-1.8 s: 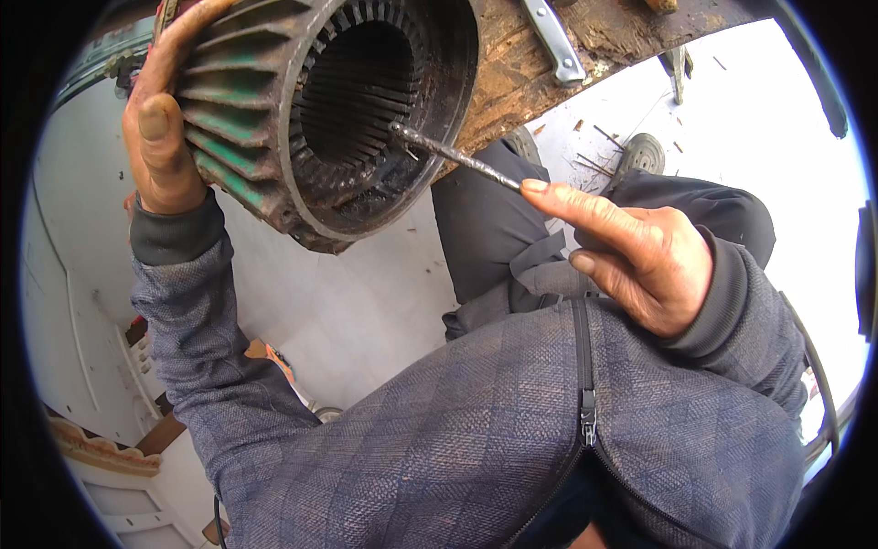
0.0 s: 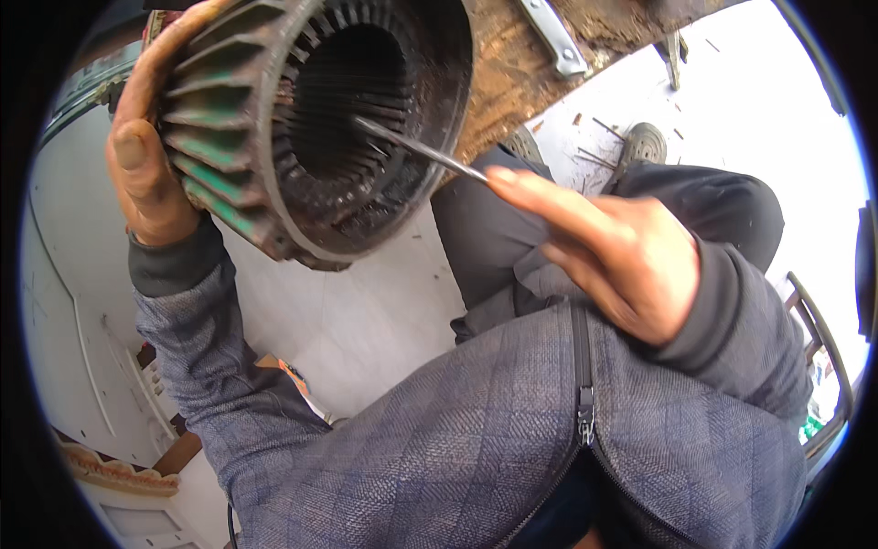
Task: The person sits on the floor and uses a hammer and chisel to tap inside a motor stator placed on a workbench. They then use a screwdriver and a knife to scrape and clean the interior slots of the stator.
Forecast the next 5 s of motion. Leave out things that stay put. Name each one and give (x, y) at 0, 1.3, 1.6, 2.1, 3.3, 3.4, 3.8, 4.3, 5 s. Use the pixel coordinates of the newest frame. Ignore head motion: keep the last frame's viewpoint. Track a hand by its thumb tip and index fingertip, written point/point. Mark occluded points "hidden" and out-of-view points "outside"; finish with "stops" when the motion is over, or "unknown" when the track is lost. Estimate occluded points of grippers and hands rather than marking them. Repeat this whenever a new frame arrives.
green finned motor stator: (318, 121) (293, 128) (286, 152) (307, 120) (313, 130) (313, 130) (313, 131) (307, 126) (302, 119)
steel kitchen knife: (540, 16) outside outside (584, 152) (394, 172) (397, 174) (593, 224) (479, 181) (428, 166)
amber-handled screwdriver: (466, 170) outside stops
left hand: (108, 149)/(194, 15) (147, 112)/(205, 5) (92, 167)/outside (120, 150)/(206, 8) (110, 175)/(187, 16) (120, 166)/(200, 8) (107, 175)/(200, 17) (102, 174)/(187, 18) (104, 159)/(195, 13)
right hand: (574, 247)/(509, 179) (530, 10)/outside (578, 82)/outside (653, 272)/(642, 221) (493, 240)/(399, 181) (484, 229)/(403, 170) (684, 243)/(596, 170) (647, 241)/(558, 181) (596, 245)/(479, 179)

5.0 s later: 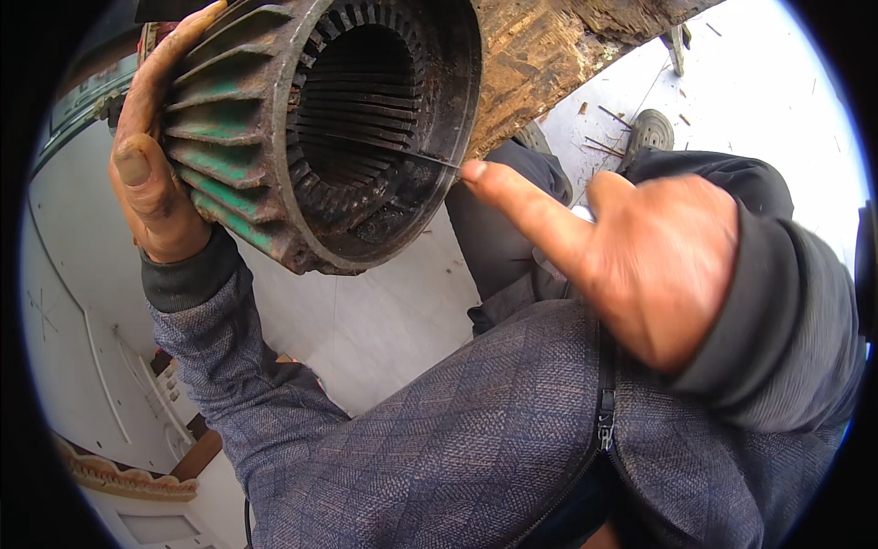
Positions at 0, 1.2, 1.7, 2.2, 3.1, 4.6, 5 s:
green finned motor stator: (318, 124) (335, 113) (336, 115) (333, 115) (332, 118) (326, 136) (329, 136)
steel kitchen knife: (446, 165) hidden (553, 276) (531, 272) hidden (421, 139) (733, 199)
left hand: (116, 174)/(197, 21) (139, 129)/(218, 7) (140, 143)/(217, 20) (143, 160)/(212, 20) (218, 68)/(229, 8) (112, 169)/(193, 31) (108, 183)/(191, 41)

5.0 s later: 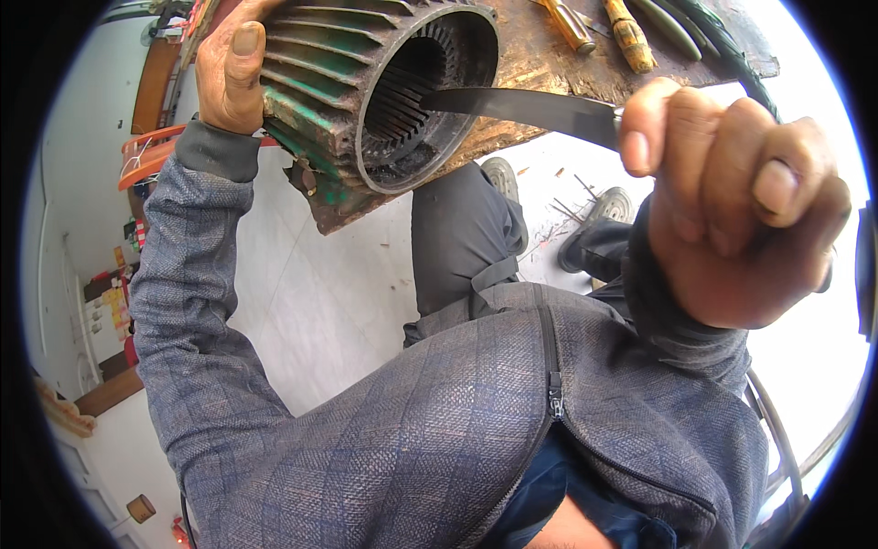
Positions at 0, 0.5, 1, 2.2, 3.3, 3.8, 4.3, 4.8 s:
steel kitchen knife: (583, 118) (460, 80) (618, 96) (662, 193) (593, 187) (601, 183) stops
left hand: (244, 28)/outside (244, 22)/outside (219, 38)/outside (246, 24)/outside (177, 77)/outside (378, 175)/(265, 30) (367, 173)/(282, 74) (370, 193)/(267, 82)
right hand: (839, 203)/(760, 216) (606, 121)/(527, 132) (844, 156)/(788, 148) (855, 283)/(795, 303) (580, 193)/(587, 197) (585, 174)/(592, 178) stops

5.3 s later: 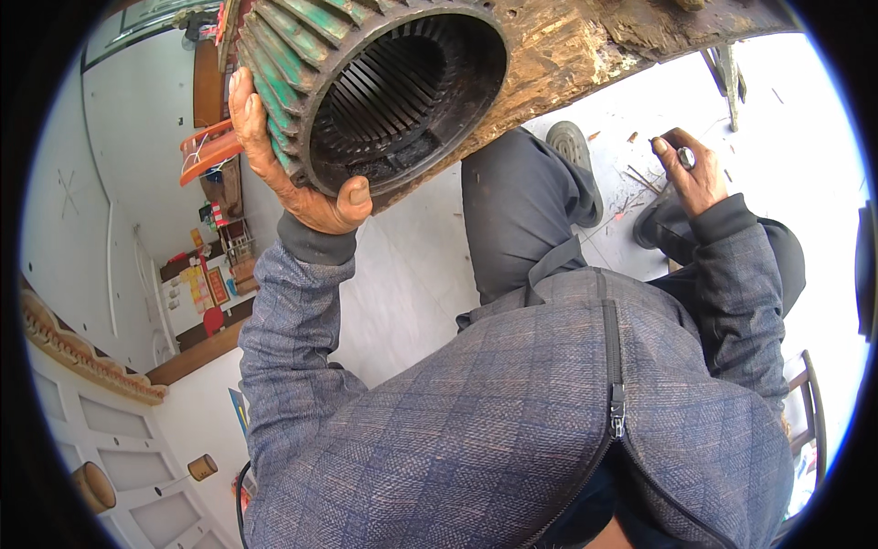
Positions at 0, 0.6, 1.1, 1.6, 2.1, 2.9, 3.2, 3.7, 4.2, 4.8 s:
green finned motor stator: (377, 91) (376, 86) (374, 83) (363, 71) stops
right hand: (652, 140)/(660, 147) (651, 142)/(659, 148) (654, 135)/(663, 144) (654, 132)/(664, 137) (653, 135)/(665, 139) (652, 138)/(665, 143) (652, 139)/(665, 144) (652, 140)/(663, 144) (651, 142)/(663, 147) (687, 153)/(688, 155)

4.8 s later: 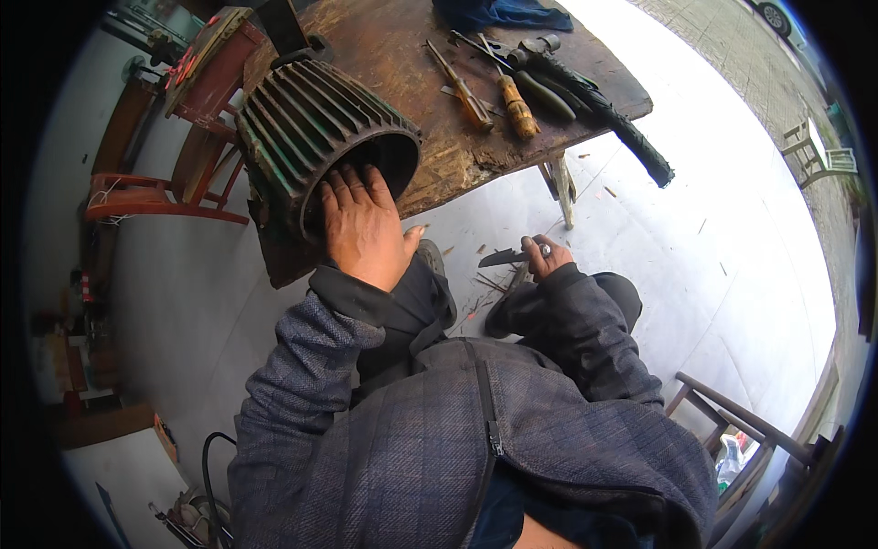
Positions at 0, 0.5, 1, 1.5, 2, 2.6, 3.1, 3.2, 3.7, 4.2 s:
steel kitchen knife: (519, 255) (568, 196) (442, 122) (445, 136) stops
wooden-handled screwdriver: (509, 91) (509, 91) (509, 91) (532, 97) (465, 277) (430, 248) (427, 266) (443, 282) (549, 193) (501, 107)
left hand: (410, 223)/(365, 165) (418, 235)/(376, 171) (408, 234)/(368, 168) (414, 238)/(381, 173) (459, 271)/(471, 261) (421, 235)/(444, 242) (429, 253)/(451, 259) (445, 269)/(465, 274) (456, 274)/(466, 260) (463, 284)/(470, 264)
right hand: (524, 241)/(527, 246) (595, 240)/(581, 205) (458, 177)/(464, 128) (542, 109)/(542, 89) (512, 312)/(494, 273) (454, 288)/(449, 249) (447, 305)/(442, 256) (465, 316)/(458, 269) (560, 253)/(567, 209) (518, 152)/(523, 103)

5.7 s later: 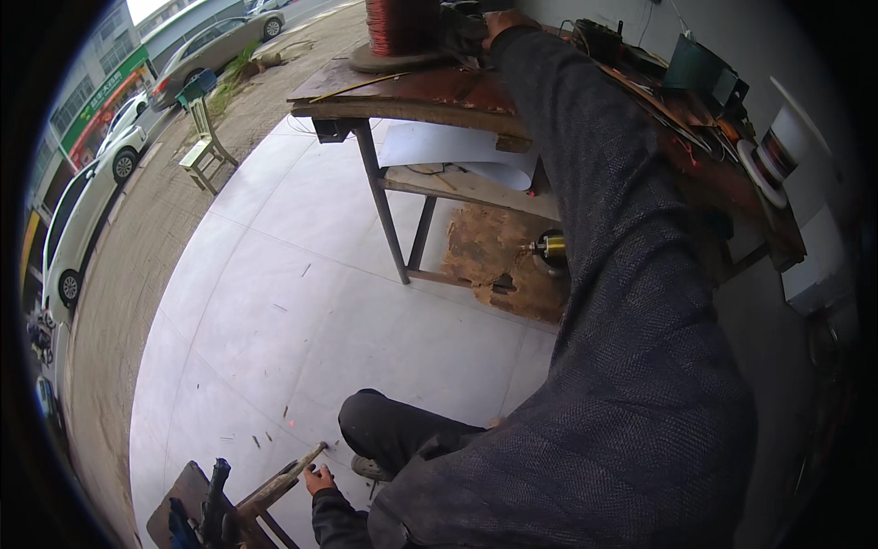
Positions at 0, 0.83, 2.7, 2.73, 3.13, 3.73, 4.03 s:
long thin dark metal rod: hidden hidden (258, 541) (262, 548) outside outside outside
dark cloth: (464, 30) (581, 13) hidden hidden hidden hidden hidden
left hand: (322, 464)/(313, 463) (322, 469)/(314, 470) outside outside outside outside outside
right hand: (487, 15)/outside outside outside/(303, 547) outside outside outside outside

